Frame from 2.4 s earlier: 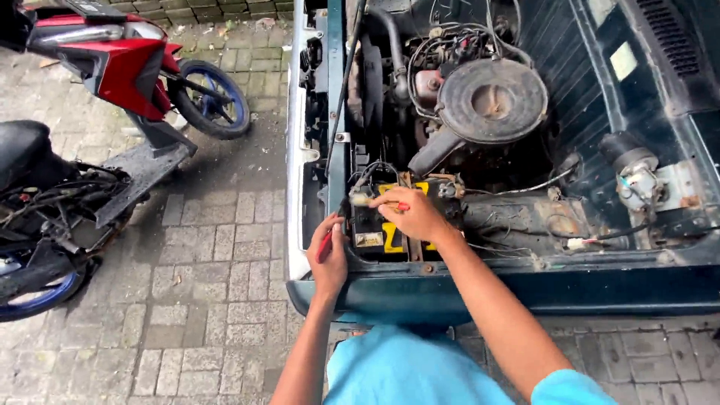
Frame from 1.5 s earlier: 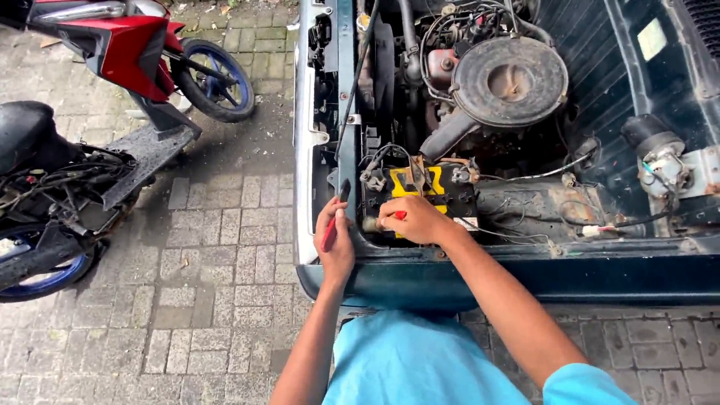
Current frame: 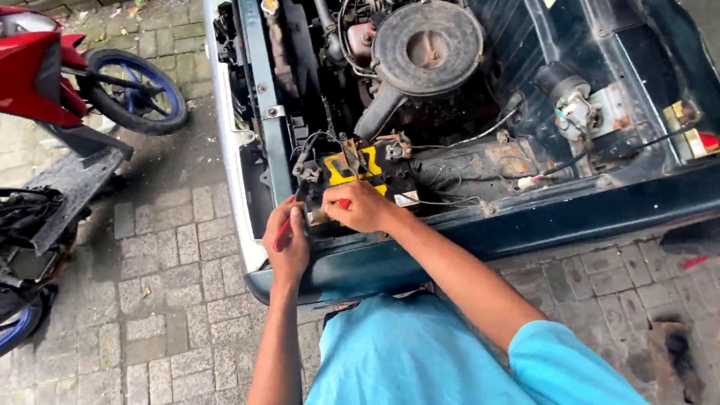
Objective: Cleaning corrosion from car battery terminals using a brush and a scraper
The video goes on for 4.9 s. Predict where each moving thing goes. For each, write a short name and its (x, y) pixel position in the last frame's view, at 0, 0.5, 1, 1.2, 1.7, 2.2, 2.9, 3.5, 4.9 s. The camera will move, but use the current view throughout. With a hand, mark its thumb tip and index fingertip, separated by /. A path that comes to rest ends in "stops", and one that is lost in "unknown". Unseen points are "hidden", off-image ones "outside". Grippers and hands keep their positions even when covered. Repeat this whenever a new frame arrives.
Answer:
wooden brush with red tip and pale bristles: (334, 207) (360, 155) (375, 162) (370, 166) (354, 180) (363, 158) (347, 153) (348, 172) (381, 152)
red-handled scraper: (287, 223) (314, 191) (344, 184) (344, 186) (328, 192) (325, 191) (315, 188) stops
left hand: (294, 207)/(303, 204) (326, 183)/(329, 175) (353, 170)/(358, 165) (352, 174)/(356, 169) (335, 180)/(341, 175) (332, 185)/(336, 178) (321, 179)/(317, 168) stops
right hand: (325, 205)/(336, 215) (359, 160)/(356, 158) (363, 161)/(366, 164) (357, 163)/(361, 167) (348, 178)/(354, 188) (360, 161)/(355, 157) (343, 153)/(338, 152) (345, 171)/(346, 176) (378, 149)/(376, 159)

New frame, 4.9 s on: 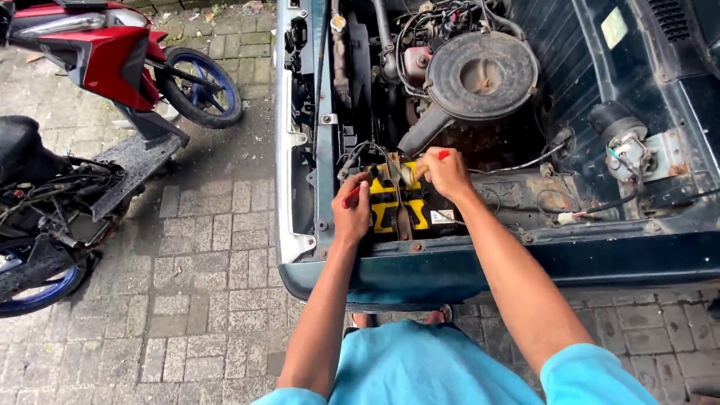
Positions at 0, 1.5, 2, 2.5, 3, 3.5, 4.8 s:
wooden brush with red tip and pale bristles: (426, 165) (428, 157) (421, 154) (426, 157) (419, 144) (425, 162) (425, 157)
right hand: (424, 162)/(421, 171) (428, 152)/(419, 156) (416, 154)/(413, 163) (418, 153)/(417, 162) (418, 149)/(411, 145) (419, 154)/(415, 162) (425, 152)/(419, 156)

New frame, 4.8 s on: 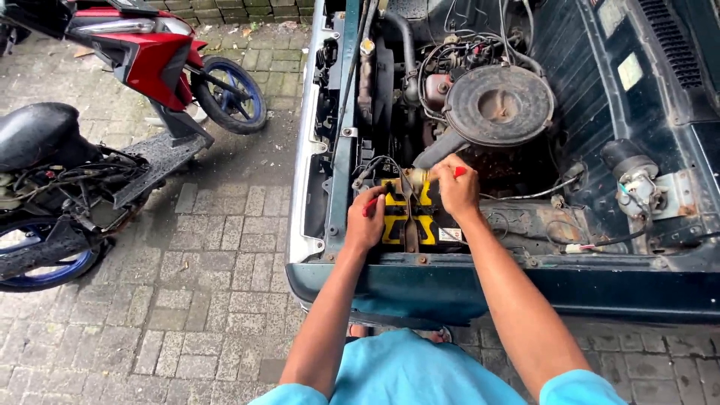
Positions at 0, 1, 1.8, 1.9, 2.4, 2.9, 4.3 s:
wooden brush with red tip and pale bristles: (438, 174) (432, 187) (427, 189) stops
right hand: (438, 169)/(432, 173) (424, 183)/(433, 193) (419, 183)/(431, 197) (421, 181)/(430, 189) (419, 187)/(422, 187) (422, 186)/(430, 194) (422, 185)/(432, 195)

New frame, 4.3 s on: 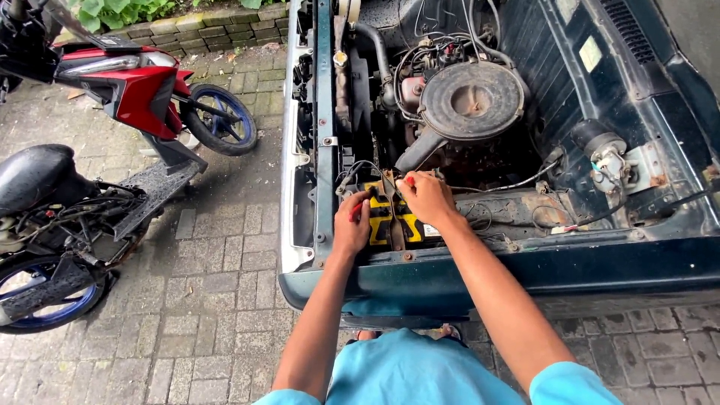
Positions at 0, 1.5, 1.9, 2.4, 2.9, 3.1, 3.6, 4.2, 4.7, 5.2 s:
wooden brush with red tip and pale bristles: (404, 182) (409, 178) (414, 170) (402, 171) (395, 185) (401, 175) (394, 192) (386, 193) (407, 183) (424, 168)
right hand: (399, 184)/(411, 193) (403, 178)/(410, 184) (409, 170)/(407, 174) (396, 175)/(392, 173) (388, 188)/(390, 188) (396, 177)/(394, 176) (387, 191)/(390, 193) (382, 191)/(385, 201) (406, 170)/(407, 192) (421, 157)/(425, 179)

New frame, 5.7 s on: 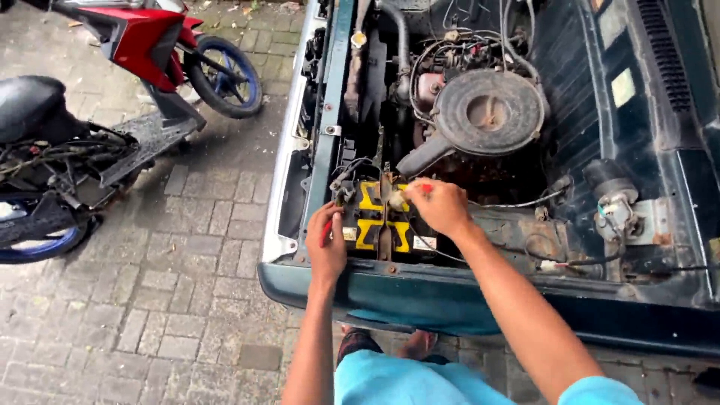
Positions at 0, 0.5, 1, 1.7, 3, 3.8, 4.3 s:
wooden brush with red tip and pale bristles: (412, 195) (409, 201) (420, 188) (411, 195) (419, 195) (428, 185) (426, 186)
red-handled scraper: (331, 223) (343, 222) (335, 202) (346, 194) (337, 207) (354, 167) (345, 175)
left hand: (336, 214)/(343, 211) (355, 216)/(362, 213) (349, 200)/(355, 197) (362, 194)/(365, 192) (348, 202)/(354, 197) (366, 168)/(376, 162) (357, 174)/(368, 170)
right hand: (407, 192)/(408, 192) (405, 199)/(404, 199) (420, 187)/(418, 183) (410, 192)/(406, 191) (420, 186)/(423, 195) (427, 175)/(428, 188) (420, 180)/(424, 188)

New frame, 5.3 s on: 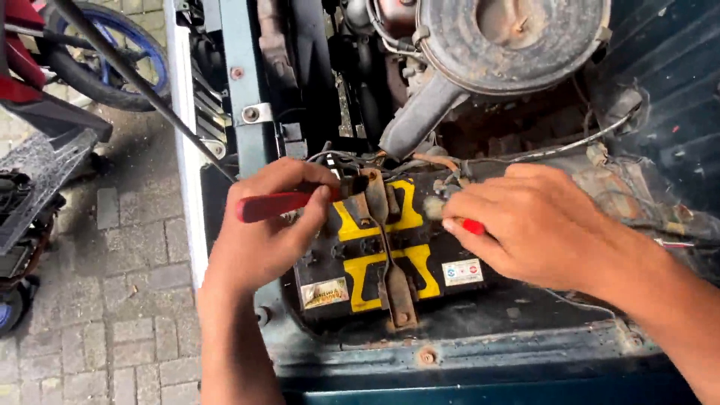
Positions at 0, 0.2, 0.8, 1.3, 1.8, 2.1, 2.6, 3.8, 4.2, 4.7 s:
wooden brush with red tip and pale bristles: (454, 217) (438, 219) (500, 146) (452, 144) (451, 164) (462, 142) (436, 177) (433, 230) (442, 227) (457, 211)
red-handled scraper: (298, 200) (310, 202) (269, 205) (272, 183) (296, 175) (311, 169) (339, 178) (346, 185) (361, 195) (381, 167)
left hand: (327, 189)/(336, 192) (343, 190)/(356, 196) (302, 181)/(317, 181) (304, 164)/(313, 162) (335, 162)/(345, 153) (344, 159)/(351, 152) (369, 169)/(375, 155) (376, 182)/(383, 165) (386, 191)/(392, 180) (413, 161)/(418, 163)
right hand: (448, 225)/(454, 230) (438, 227)/(429, 229) (500, 142)/(482, 139) (448, 154)/(437, 147) (446, 158)/(436, 169) (457, 143)/(451, 140) (428, 188)/(426, 185) (429, 226)/(453, 249) (434, 225)/(461, 245) (458, 228)/(446, 221)

